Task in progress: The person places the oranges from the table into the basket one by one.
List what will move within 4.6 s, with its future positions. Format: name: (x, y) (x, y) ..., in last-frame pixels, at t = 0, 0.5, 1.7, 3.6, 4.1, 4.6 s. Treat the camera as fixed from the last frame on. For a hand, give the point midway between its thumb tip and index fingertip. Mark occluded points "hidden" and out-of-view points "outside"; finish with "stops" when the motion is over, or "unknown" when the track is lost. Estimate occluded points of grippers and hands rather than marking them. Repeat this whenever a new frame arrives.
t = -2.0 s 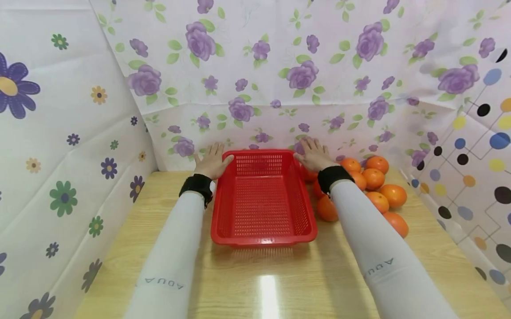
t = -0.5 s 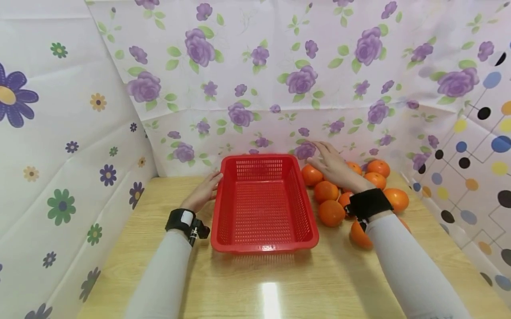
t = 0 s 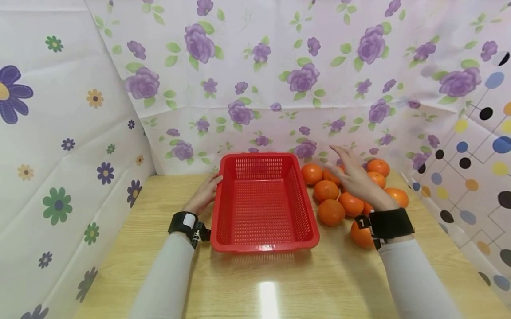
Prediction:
round orange: (364, 234) (364, 234) (364, 234) hidden (361, 226) (351, 197)
right hand: (322, 155) (343, 167) (354, 215) unknown

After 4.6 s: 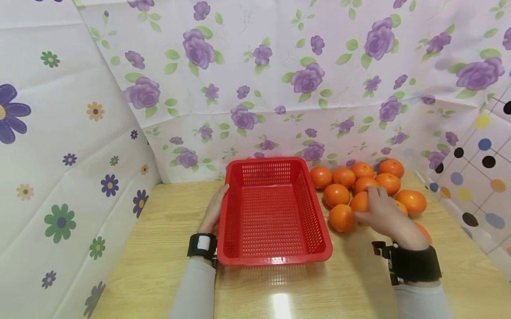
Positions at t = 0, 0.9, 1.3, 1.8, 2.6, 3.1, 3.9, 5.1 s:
round orange: (363, 204) (299, 160) (280, 164) (265, 169) (250, 186) stops
right hand: (351, 201) (293, 158) (273, 163) (258, 166) (243, 183) (241, 187) (240, 178) (248, 159)

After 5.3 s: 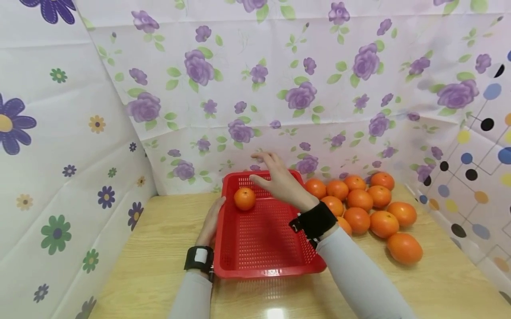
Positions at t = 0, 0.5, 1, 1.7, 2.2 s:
right hand: (249, 167) (269, 164) (288, 164) (324, 175) (365, 172)

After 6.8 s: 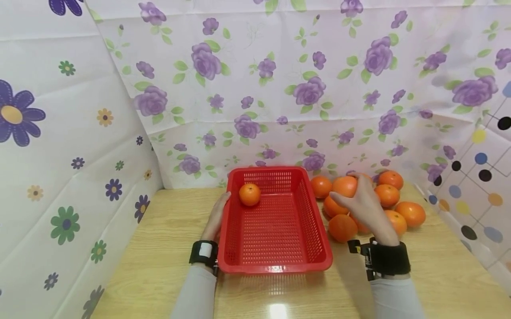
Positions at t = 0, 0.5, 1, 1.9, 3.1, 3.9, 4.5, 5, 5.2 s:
large orange: hidden hidden (302, 167) (276, 174) (274, 188) (272, 193) stops

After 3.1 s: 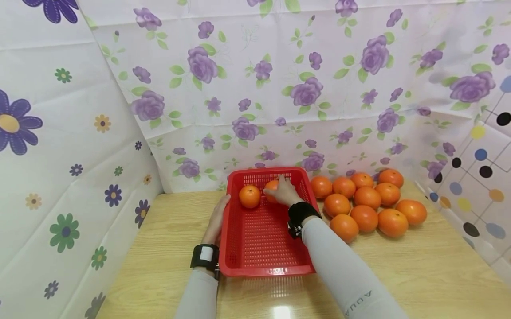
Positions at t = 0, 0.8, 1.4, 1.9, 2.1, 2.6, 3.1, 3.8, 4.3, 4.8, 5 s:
right hand: (269, 182) (269, 183) (268, 182) (266, 173) (265, 170) (269, 163) (279, 156) (292, 154) (307, 156) (323, 161) (327, 165)

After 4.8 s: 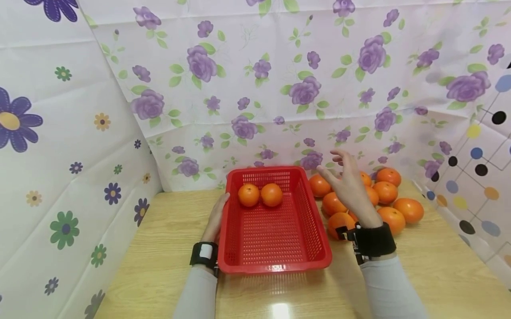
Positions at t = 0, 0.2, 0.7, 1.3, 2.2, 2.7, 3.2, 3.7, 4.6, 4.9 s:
round orange: (341, 226) (341, 226) (341, 226) (341, 226) (341, 226) (340, 226) (338, 228) (337, 228) (338, 207) (336, 201)
right hand: (321, 159) (325, 163) (335, 172) (341, 177) (330, 210) (328, 205) (323, 219) (322, 223) (323, 205) (325, 198)

